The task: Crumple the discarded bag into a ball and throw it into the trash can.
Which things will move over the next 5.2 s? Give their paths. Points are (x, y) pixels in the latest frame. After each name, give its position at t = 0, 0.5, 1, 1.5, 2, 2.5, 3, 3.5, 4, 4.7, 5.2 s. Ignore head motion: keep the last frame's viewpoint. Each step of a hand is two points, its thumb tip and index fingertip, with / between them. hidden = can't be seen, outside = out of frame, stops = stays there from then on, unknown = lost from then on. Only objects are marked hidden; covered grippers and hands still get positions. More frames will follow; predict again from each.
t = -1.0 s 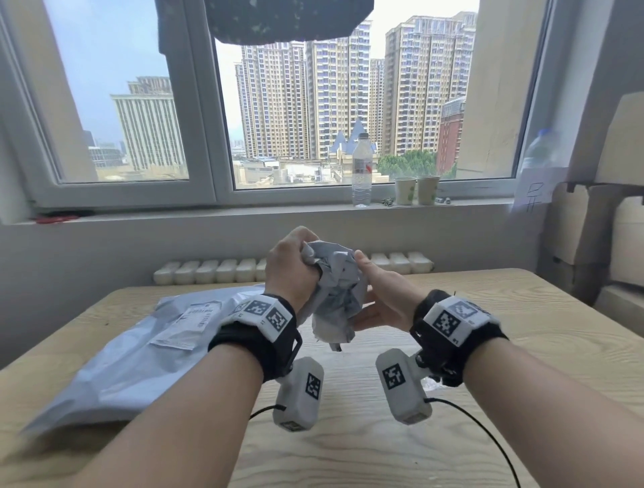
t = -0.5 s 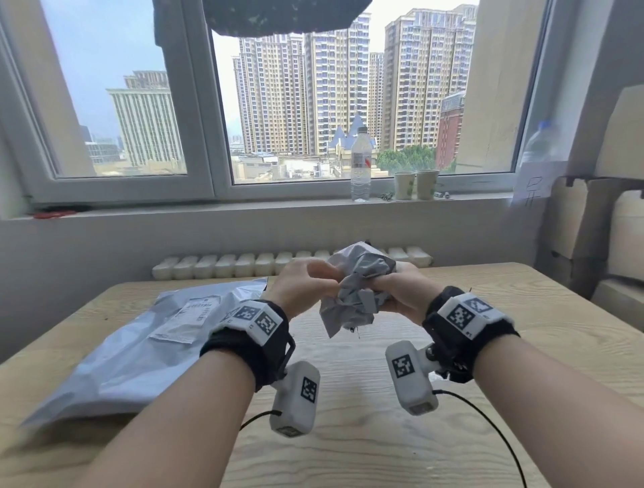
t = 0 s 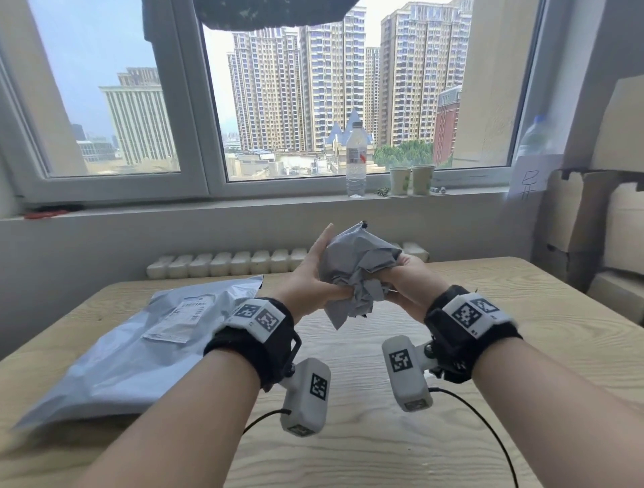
crumpled gray plastic mailer bag: (357, 272) (356, 296) (355, 317) (353, 327) (366, 331) (367, 337) (361, 328) (378, 329) (392, 341) (522, 369) outside
small clear plastic scrap: (398, 377) (398, 377) (398, 377) (404, 371) (359, 292) hidden hidden hidden hidden hidden hidden
left hand: (353, 295)/(337, 227) (352, 305)/(352, 282) (351, 330)/(352, 306) (348, 340)/(349, 315) (362, 339)/(366, 318) (375, 307)/(369, 314) (358, 314)/(357, 314) (378, 313)/(378, 314) (386, 333)/(375, 307) (509, 354)/(502, 358) outside
right hand: (363, 274)/(359, 263) (369, 282)/(371, 278) (404, 372)/(438, 362) (422, 375)/(421, 372) (366, 301)/(368, 289) (373, 311)/(370, 307) (381, 280)/(385, 275) (372, 309)/(381, 308) (399, 329)/(404, 323) (534, 353)/(543, 347) outside

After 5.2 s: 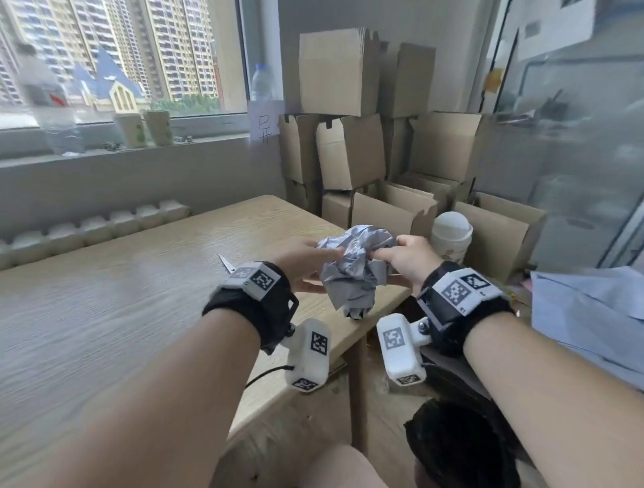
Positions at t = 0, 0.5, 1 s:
crumpled gray plastic mailer bag: (354, 269) (475, 299) (508, 377)
left hand: (346, 253)/(341, 259) (463, 278)/(457, 286) (475, 334)/(468, 334)
right hand: (364, 254)/(371, 249) (486, 289)/(494, 286) (510, 364)/(527, 371)

